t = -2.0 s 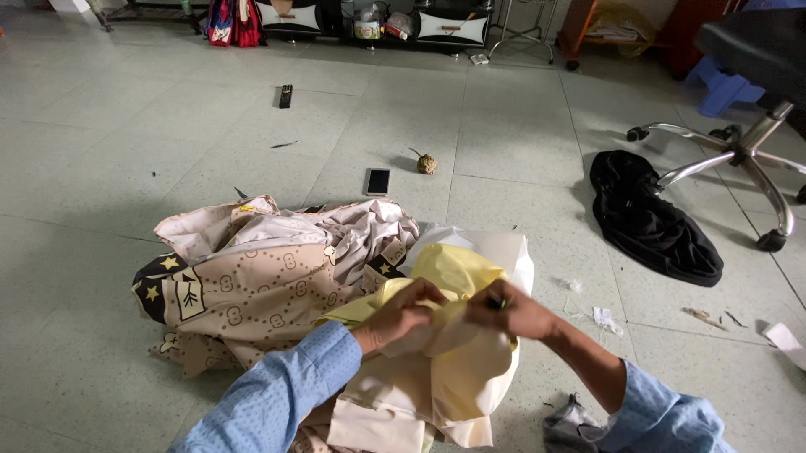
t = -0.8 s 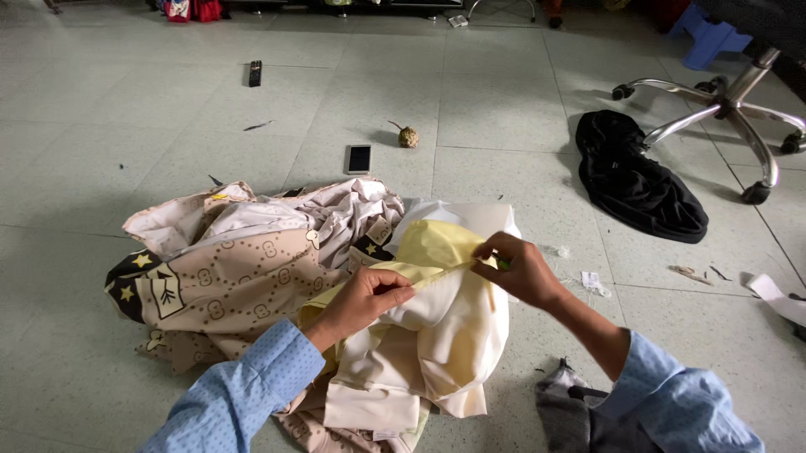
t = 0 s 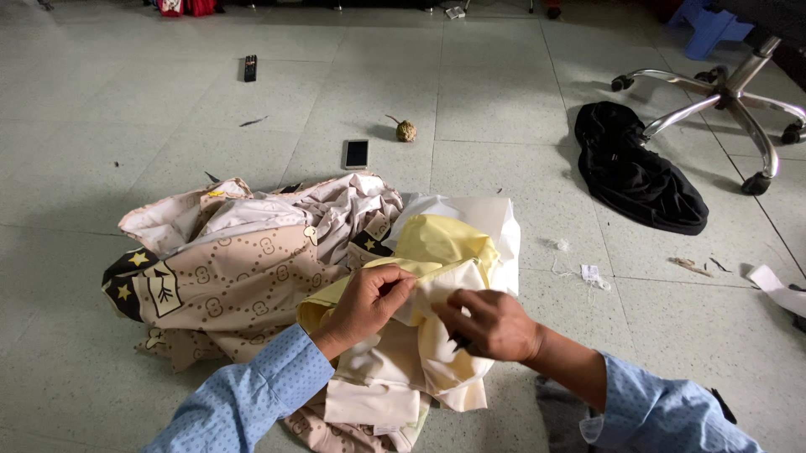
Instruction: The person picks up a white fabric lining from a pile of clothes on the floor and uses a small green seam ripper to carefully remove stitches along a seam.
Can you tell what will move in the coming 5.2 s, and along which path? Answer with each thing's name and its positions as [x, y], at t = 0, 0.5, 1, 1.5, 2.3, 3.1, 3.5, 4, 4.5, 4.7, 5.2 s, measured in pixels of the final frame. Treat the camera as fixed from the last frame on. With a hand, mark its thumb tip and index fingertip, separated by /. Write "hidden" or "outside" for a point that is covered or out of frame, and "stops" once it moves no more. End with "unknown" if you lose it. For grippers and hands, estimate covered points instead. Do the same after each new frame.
cream and yellow lined garment: [416, 321] [421, 315] [423, 327] [421, 323] [418, 324] [421, 329] [430, 333] [431, 323] [427, 332] stops
small green seam ripper snips: [458, 340] [473, 287] [485, 254] [462, 281] hidden hidden [487, 272] hidden hidden hidden [487, 271]
left hand: [414, 280]/[419, 292] [411, 269]/[420, 281] [447, 293]/[440, 280] [441, 281]/[437, 289] [423, 276]/[420, 278] [438, 295]/[432, 296] [436, 261]/[428, 271] [410, 269]/[393, 274] [462, 299]/[447, 286] [443, 288]/[431, 292] [454, 295]/[447, 280]
right hand: [440, 329]/[435, 309] [446, 280]/[442, 282] [457, 238]/[458, 250] [460, 279]/[470, 270] [489, 258]/[492, 261] [466, 263]/[463, 259] [451, 274]/[487, 286] [473, 284]/[491, 289] [455, 288]/[472, 287] [465, 282]/[489, 282] [466, 266]/[494, 274]

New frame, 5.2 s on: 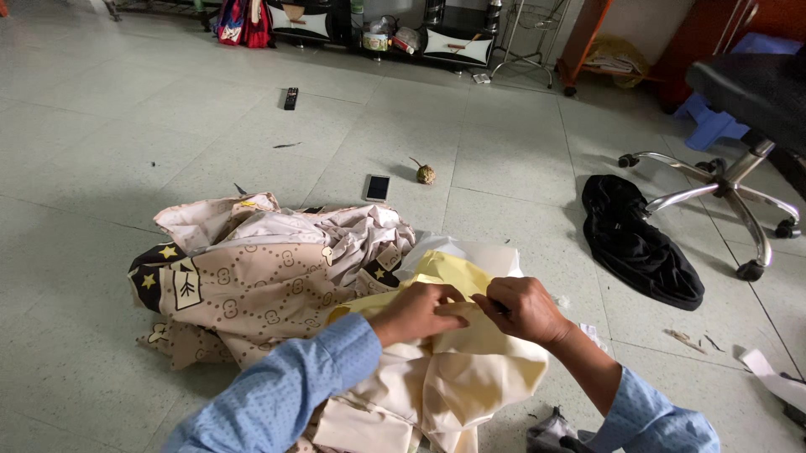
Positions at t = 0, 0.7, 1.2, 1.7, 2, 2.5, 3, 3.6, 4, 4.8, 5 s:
cream and yellow lined garment: [433, 357] [431, 351] [433, 349] [431, 346] [443, 355] [439, 349] [432, 346] [439, 344] stops
small green seam ripper snips: [496, 306] hidden hidden hidden hidden [568, 306] [522, 312] [533, 289] [537, 291] [551, 284] [516, 307]
left hand: [463, 324]/[456, 310] [432, 309]/[426, 312] [402, 310]/[405, 310] [404, 309]/[407, 295] [495, 316]/[490, 299] [457, 320]/[451, 315] [412, 314]/[417, 296] [405, 339]/[395, 310] [412, 321]/[415, 298] [423, 289]/[426, 296] [424, 284]/[425, 293]
right hand: [477, 298]/[502, 309] [492, 316]/[519, 325] [514, 315]/[538, 326] [537, 301]/[556, 312] [540, 282]/[561, 298] [537, 296]/[537, 304] [505, 311]/[514, 306] [517, 290]/[543, 289] [514, 290]/[543, 292] [518, 288]/[541, 301] [490, 312]/[505, 314]

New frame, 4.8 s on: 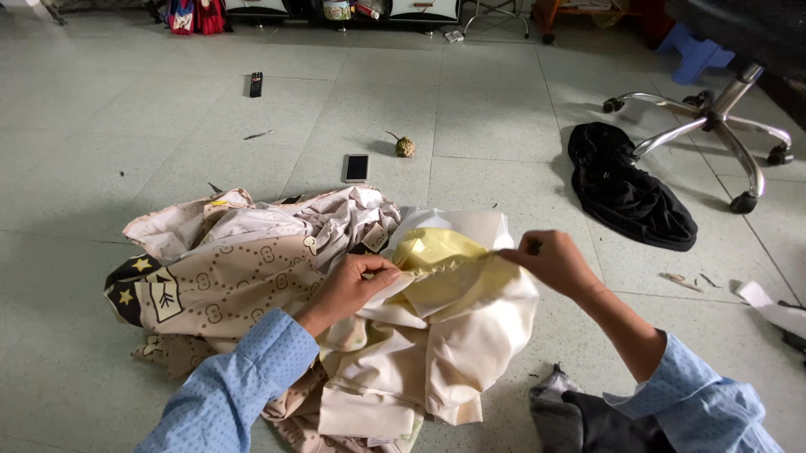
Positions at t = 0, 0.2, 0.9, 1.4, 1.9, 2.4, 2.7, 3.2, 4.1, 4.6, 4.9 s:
cream and yellow lined garment: [428, 322] [426, 323] [432, 330] [429, 329] [429, 330] [425, 330] [424, 330] [421, 329] [420, 339] [424, 331] [421, 326]
small green seam ripper snips: [534, 247] [501, 276] [443, 304] [442, 301] [441, 300] [441, 299] [458, 289] [528, 285] [533, 275] [545, 285] [531, 281]
left hand: [400, 271]/[404, 277] [399, 266]/[403, 275] [415, 278]/[422, 288] [417, 279]/[424, 288] [418, 278]/[424, 290] [420, 283]/[427, 290] [413, 283]/[414, 292] [397, 296]/[395, 297] [461, 287]/[453, 288] [444, 288]/[435, 293] [409, 286]/[399, 294]
right hand: [502, 255]/[526, 265] [475, 284]/[491, 284] [423, 311]/[424, 295] [424, 307]/[425, 292] [423, 307]/[425, 291] [429, 304]/[426, 295] [439, 299]/[444, 286] [506, 285]/[530, 294] [510, 275]/[531, 279] [524, 285]/[548, 295] [559, 280]/[564, 285]

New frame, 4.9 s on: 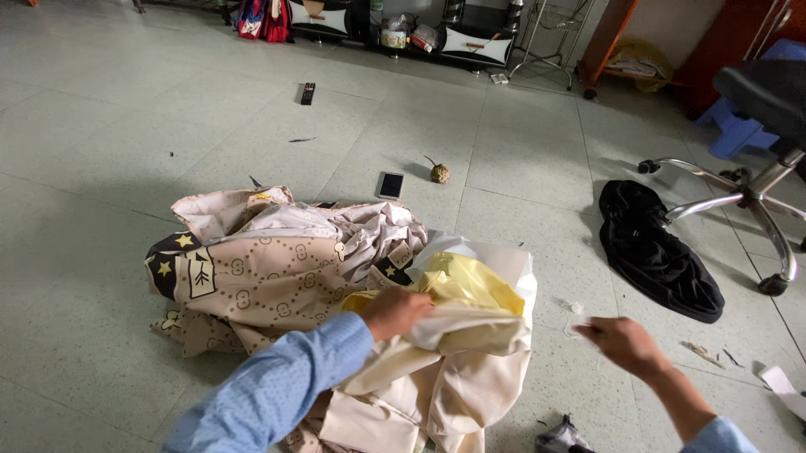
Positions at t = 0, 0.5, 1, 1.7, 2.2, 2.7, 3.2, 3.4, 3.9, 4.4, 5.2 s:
small green seam ripper snips: [558, 327] [535, 316] [510, 304] [511, 334] [477, 308] [492, 306] [507, 292] [508, 300] [511, 321] [503, 285] [500, 330]
left hand: [434, 310]/[423, 316] [457, 318]/[453, 322] [405, 303]/[410, 292] [429, 300]/[431, 297] [442, 314]/[436, 298] [443, 318]/[436, 301] [447, 325]/[445, 313] [447, 322]/[446, 316] [424, 327]/[427, 315] [423, 290]/[426, 275] [449, 327]/[450, 320]
right hand: [583, 331]/[587, 337] [517, 319]/[515, 290] [497, 304]/[497, 294] [484, 330]/[489, 325] [451, 308]/[451, 307] [471, 305]/[466, 301] [489, 275]/[483, 281] [479, 298]/[477, 292] [472, 307]/[473, 310] [467, 271]/[462, 270] [464, 326]/[488, 334]

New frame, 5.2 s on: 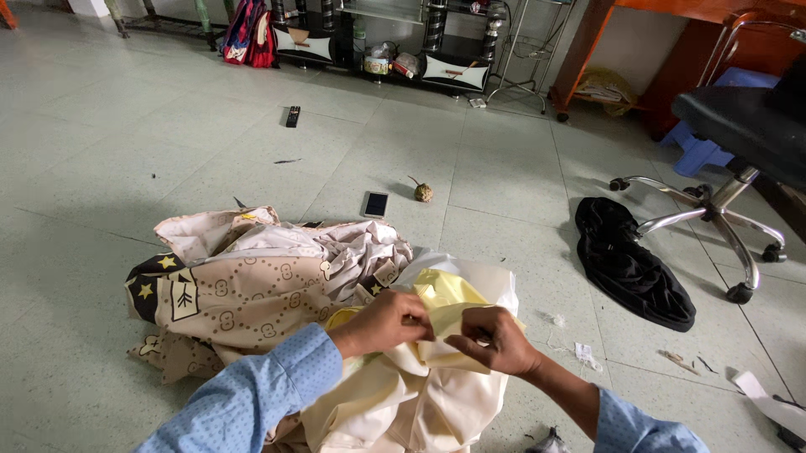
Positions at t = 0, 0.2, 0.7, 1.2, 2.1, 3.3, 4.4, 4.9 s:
small green seam ripper snips: [484, 340] [493, 340] [512, 344] [479, 368] [492, 367] hidden [501, 319] [478, 338]
left hand: [434, 339]/[435, 332] [430, 336]/[426, 332] [433, 357]/[435, 347] [439, 366]/[437, 360] [439, 367]/[434, 366] [420, 373]/[418, 366] [412, 321]/[419, 308] [445, 324]/[410, 331]
right hand: [448, 337]/[472, 345] [460, 337]/[483, 350] [484, 330]/[489, 343] [456, 368]/[473, 366] [458, 369]/[493, 379] [441, 355]/[459, 363] [473, 307]/[477, 315] [448, 346]/[455, 361]

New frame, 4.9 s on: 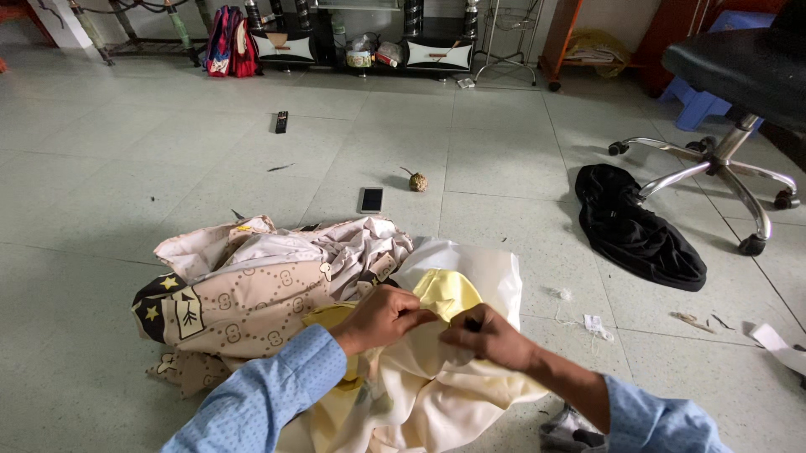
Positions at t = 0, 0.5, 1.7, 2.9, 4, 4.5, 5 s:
small green seam ripper snips: [471, 323] [488, 298] [479, 306] [468, 346] [460, 323] [457, 329] [471, 326]
left hand: [437, 314]/[403, 325] [436, 307]/[433, 317] [424, 331]/[409, 313] [414, 311]/[428, 311] [417, 305]/[421, 308] [429, 312]/[431, 314] [424, 305]/[427, 309]
right hand: [443, 335]/[451, 349] [462, 303]/[467, 319] [452, 321]/[449, 307] [447, 327]/[443, 325] [437, 326]/[442, 321] [436, 327]/[436, 322] [448, 324]/[451, 317]

